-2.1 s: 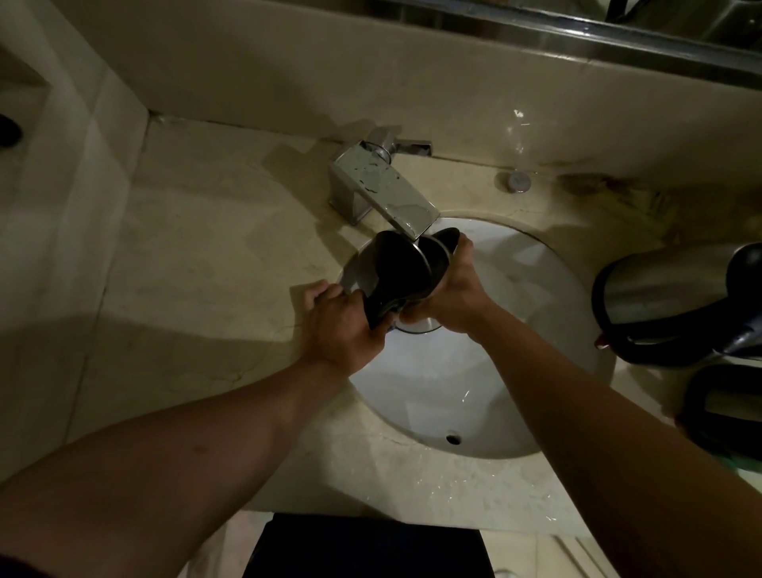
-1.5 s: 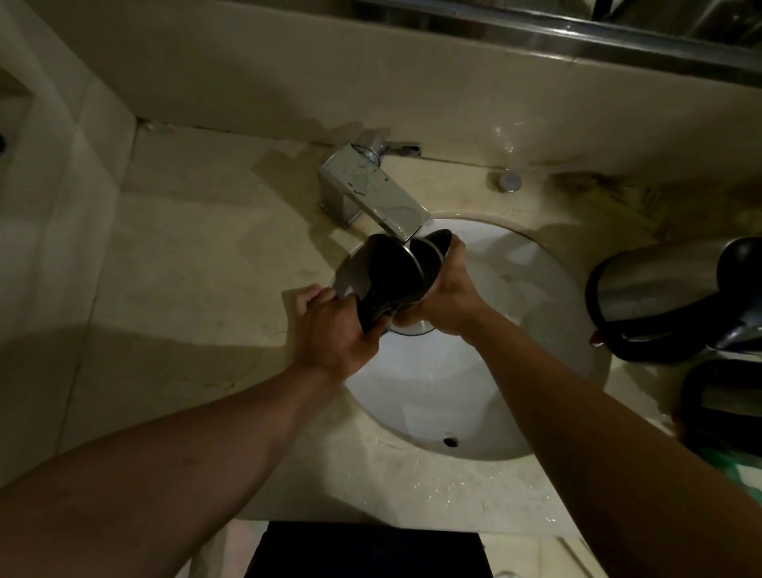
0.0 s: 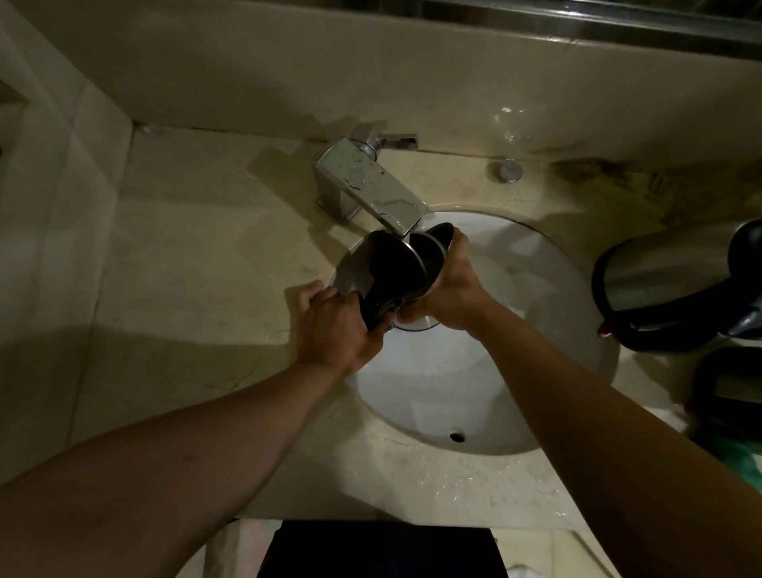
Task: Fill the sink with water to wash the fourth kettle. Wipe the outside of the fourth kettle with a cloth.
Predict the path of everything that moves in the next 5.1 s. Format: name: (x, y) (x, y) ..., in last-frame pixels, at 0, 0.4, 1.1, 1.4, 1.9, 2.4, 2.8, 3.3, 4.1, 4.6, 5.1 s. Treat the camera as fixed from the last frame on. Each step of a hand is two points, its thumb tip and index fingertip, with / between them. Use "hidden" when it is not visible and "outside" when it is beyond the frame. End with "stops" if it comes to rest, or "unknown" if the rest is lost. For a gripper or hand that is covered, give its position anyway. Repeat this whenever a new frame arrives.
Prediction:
steel kettle with black lid and handle: (402, 280) (403, 281) (404, 281) (408, 282) (410, 286) (410, 286) (411, 287) (410, 287) (421, 300) (431, 317) (533, 373)
green cloth: (733, 456) (733, 456) (733, 456) (733, 456) (733, 456) (733, 456) (733, 456) (733, 456) (733, 456) outside (721, 513)
left hand: (387, 311)/(359, 317) (387, 315)/(359, 319) (386, 315)/(360, 317) (381, 319)/(358, 316) (380, 314)/(358, 323) (377, 318)/(357, 328) (378, 318)/(358, 328) (379, 318)/(364, 328) (386, 323)/(361, 322) (437, 362)/(414, 365) (509, 389)/(506, 393)
right hand: (391, 312)/(431, 234) (392, 318)/(431, 238) (393, 317)/(432, 237) (408, 321)/(435, 246) (373, 187)/(409, 116) (374, 186)/(404, 123) (375, 185)/(403, 122) (373, 187)/(397, 126) (452, 352)/(451, 296) (705, 497)/(730, 488) (732, 493)/(729, 495)

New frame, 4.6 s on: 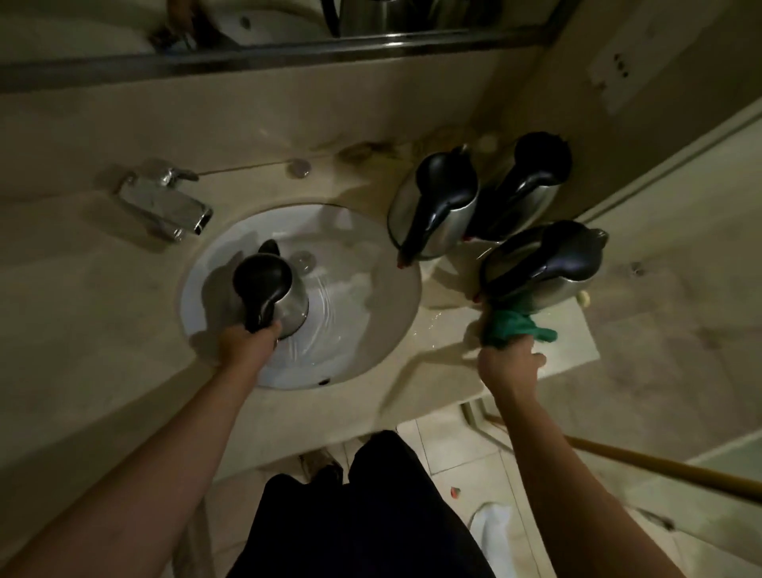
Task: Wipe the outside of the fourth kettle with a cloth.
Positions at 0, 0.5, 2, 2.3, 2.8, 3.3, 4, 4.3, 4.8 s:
steel kettle with black lid and handle: (269, 292) (308, 295) (295, 227) (290, 241) (279, 226) (270, 229) (257, 234) (247, 216) (312, 172)
green cloth: (514, 329) (452, 347) (332, 193) (319, 177) (337, 180) (318, 218) (249, 144) (313, 186) outside
left hand: (281, 324)/(270, 335) (291, 311)/(291, 315) (304, 259)/(294, 302) (308, 264)/(296, 292) (266, 266)/(256, 307) (266, 265)/(254, 319) (270, 254)/(253, 294) (222, 260)/(215, 294) (211, 268)/(250, 301)
right hand: (483, 350)/(505, 340) (460, 331)/(464, 334) (342, 209)/(314, 117) (309, 193)/(298, 99) (323, 244)/(318, 122) (332, 188)/(308, 113) (238, 112)/(224, 71) (315, 276)/(301, 176) outside/(210, 21)

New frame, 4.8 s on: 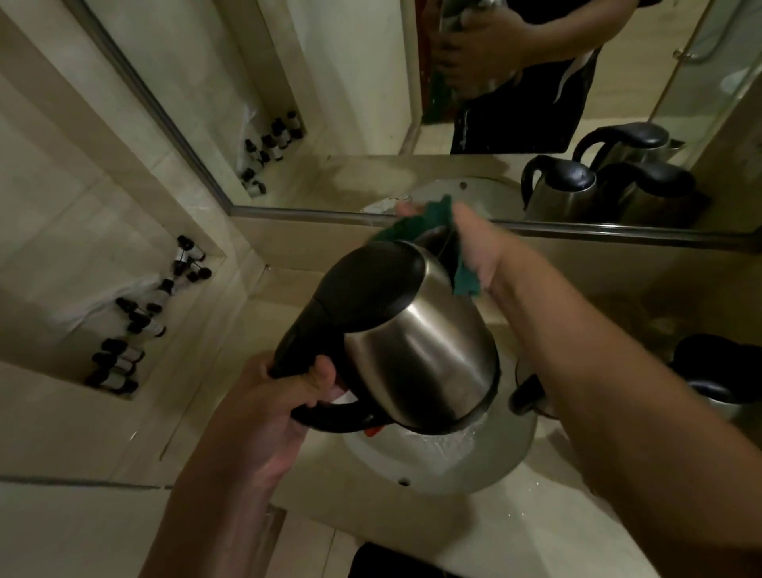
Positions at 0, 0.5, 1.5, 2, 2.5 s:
steel kettle with black lid and handle: (402, 336) (396, 368) (361, 312) (384, 298) (433, 323)
green cloth: (438, 232) (478, 323) (423, 334) (472, 311) (468, 418)
left hand: (334, 366)/(339, 392) (331, 366)/(342, 376) (315, 331)/(324, 337) (320, 304)/(304, 326) (386, 341)/(388, 334)
right hand: (400, 208)/(393, 245) (451, 297)/(450, 310) (434, 314)/(431, 266) (456, 289)/(412, 300) (481, 374)/(450, 353)

